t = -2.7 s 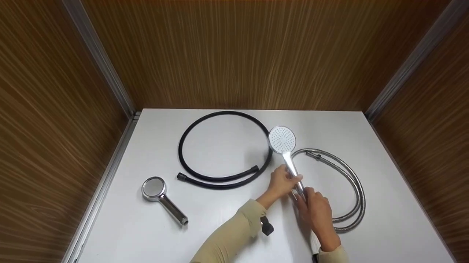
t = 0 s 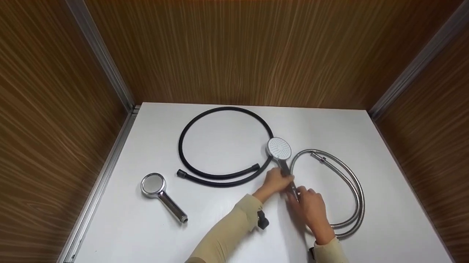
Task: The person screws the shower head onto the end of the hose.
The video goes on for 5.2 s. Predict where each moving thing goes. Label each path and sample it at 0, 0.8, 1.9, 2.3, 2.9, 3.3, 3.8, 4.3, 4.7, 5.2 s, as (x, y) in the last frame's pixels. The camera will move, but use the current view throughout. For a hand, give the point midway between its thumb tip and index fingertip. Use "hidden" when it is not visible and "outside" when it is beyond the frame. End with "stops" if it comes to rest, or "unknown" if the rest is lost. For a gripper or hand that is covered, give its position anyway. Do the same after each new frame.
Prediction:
left hand: (294, 175) (292, 177) (264, 164) (240, 164) (199, 172) (176, 180) (167, 192) (165, 196) (165, 198) (166, 200)
right hand: (296, 194) (292, 195) (282, 182) (269, 180) (247, 183) (234, 184) (222, 186) (215, 190) (209, 191) (199, 191)

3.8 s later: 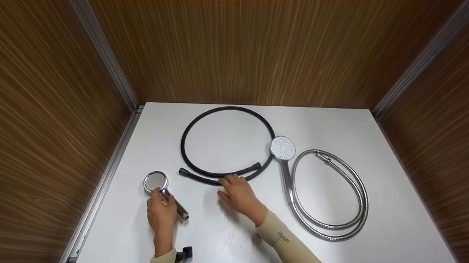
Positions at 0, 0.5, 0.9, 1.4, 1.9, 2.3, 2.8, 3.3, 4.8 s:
small chrome shower head: (165, 194) (164, 194) (165, 194) (165, 193) (165, 194) (164, 194) (163, 193) (155, 189) (138, 185)
left hand: (169, 190) (167, 194) (167, 196) (168, 197) (169, 197) (172, 198) (179, 196) (176, 191) (157, 181)
right hand: (223, 184) (217, 188) (210, 189) (201, 189) (190, 185) (189, 177) (194, 176) (188, 178) (182, 189)

